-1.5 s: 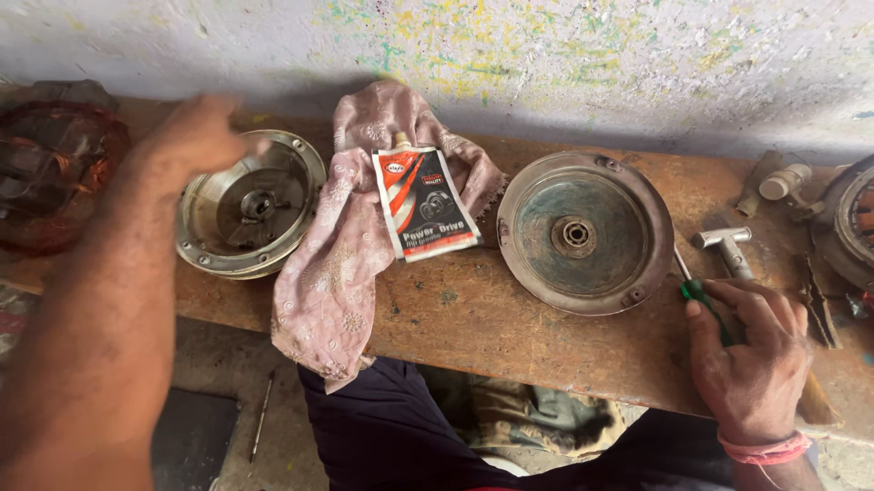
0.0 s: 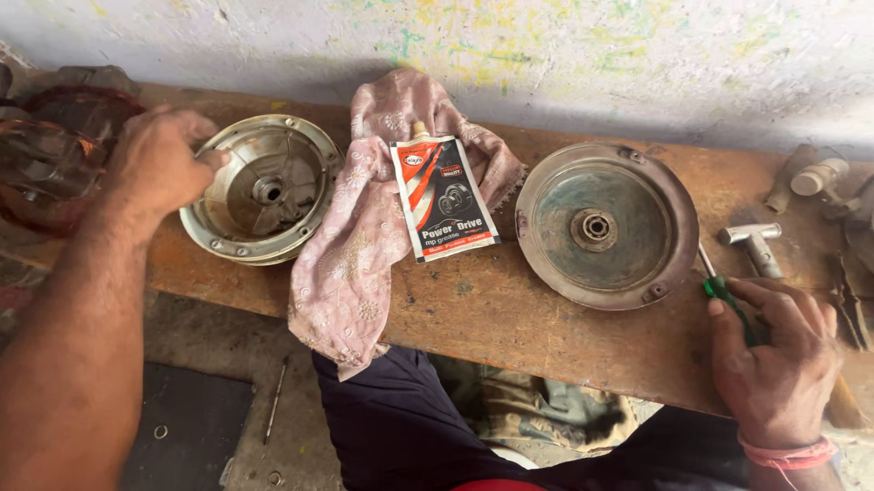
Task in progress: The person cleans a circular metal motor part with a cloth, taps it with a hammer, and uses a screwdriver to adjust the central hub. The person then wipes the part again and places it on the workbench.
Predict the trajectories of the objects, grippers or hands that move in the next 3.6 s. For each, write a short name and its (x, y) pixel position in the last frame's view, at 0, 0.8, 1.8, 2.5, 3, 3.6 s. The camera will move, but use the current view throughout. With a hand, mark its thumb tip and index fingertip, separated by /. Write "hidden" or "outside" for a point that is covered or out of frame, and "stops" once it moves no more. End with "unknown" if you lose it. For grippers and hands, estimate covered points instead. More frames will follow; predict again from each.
small metal screw: hidden (286, 147) (635, 163) (639, 159) (638, 160) (648, 161)
left hand: (231, 161)/(222, 143) (296, 156)/(301, 142) (635, 173)/(632, 164) (640, 159)/(639, 156) (641, 160)/(625, 155) (649, 163)/(636, 158)
right hand: (722, 310)/(735, 296) (732, 285)/(750, 270) (664, 208)/(660, 164) (659, 207)/(655, 173) stops

